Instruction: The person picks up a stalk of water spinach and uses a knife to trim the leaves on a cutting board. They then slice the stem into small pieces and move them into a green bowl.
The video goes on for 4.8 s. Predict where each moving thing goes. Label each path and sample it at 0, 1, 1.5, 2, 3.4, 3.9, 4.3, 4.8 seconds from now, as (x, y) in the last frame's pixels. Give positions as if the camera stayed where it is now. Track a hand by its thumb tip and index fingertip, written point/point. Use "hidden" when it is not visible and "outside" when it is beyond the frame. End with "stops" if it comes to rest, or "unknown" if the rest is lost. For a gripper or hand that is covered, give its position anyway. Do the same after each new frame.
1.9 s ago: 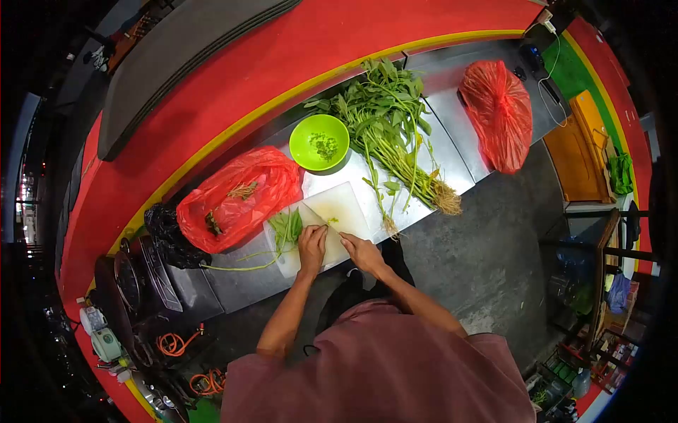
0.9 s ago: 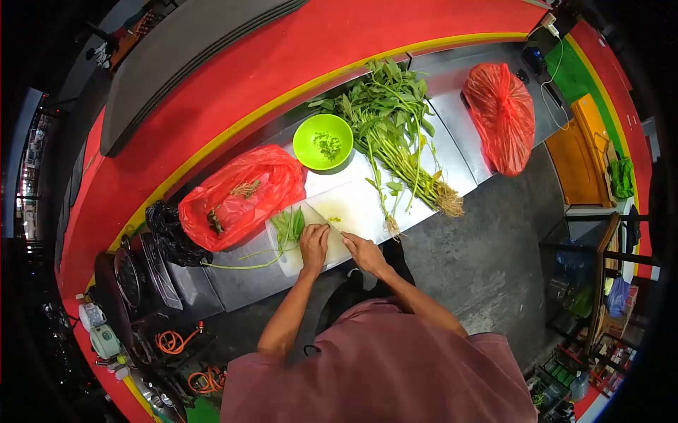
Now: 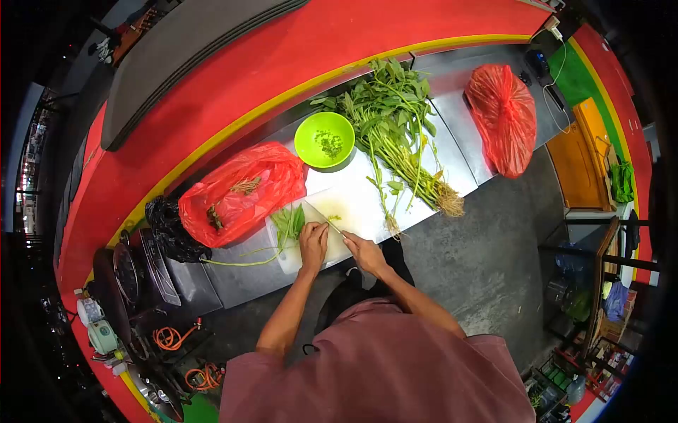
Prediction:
kitchen knife: (331, 224) (330, 224) (329, 224) (328, 223) (343, 231) (350, 238) (349, 236) (345, 234)
right hand: (346, 237)/(344, 232) (344, 237)/(343, 231) (345, 237)/(343, 232) (341, 234)/(340, 228) (364, 246)/(360, 235) (369, 253)/(366, 243) (370, 251)/(365, 239) (364, 248)/(359, 238)

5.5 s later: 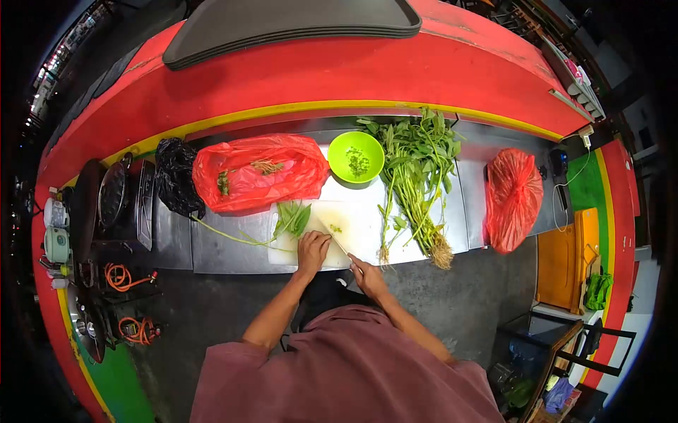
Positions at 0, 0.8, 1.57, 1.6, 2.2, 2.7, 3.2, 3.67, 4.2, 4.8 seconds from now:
right hand: (352, 262)/(350, 251) (343, 252)/(341, 243) (342, 255)/(341, 245) (342, 255)/(340, 244) (340, 253)/(339, 243) stops

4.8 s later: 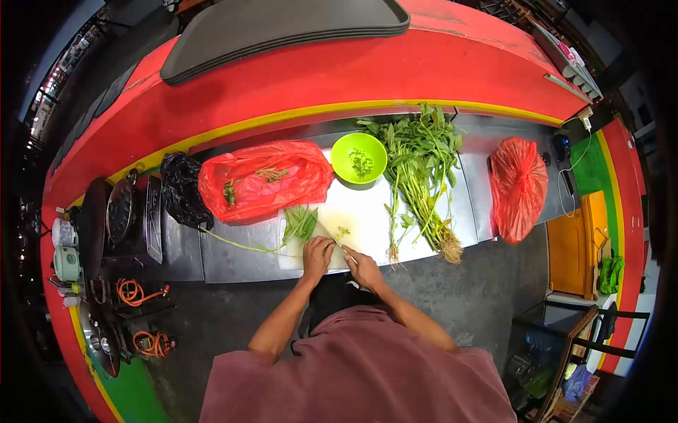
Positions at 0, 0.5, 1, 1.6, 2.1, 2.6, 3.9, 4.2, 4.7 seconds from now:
kitchen knife: (335, 241) (348, 235) (347, 241) (351, 239) (350, 245) (343, 237) (346, 241) stops
right hand: (346, 255)/(344, 243) (358, 255)/(357, 244) (358, 260)/(358, 252) (362, 258)/(362, 249) (360, 263)/(360, 256) (354, 256)/(354, 246) (358, 257)/(356, 250) (360, 262)/(358, 254) (357, 257)/(355, 250)

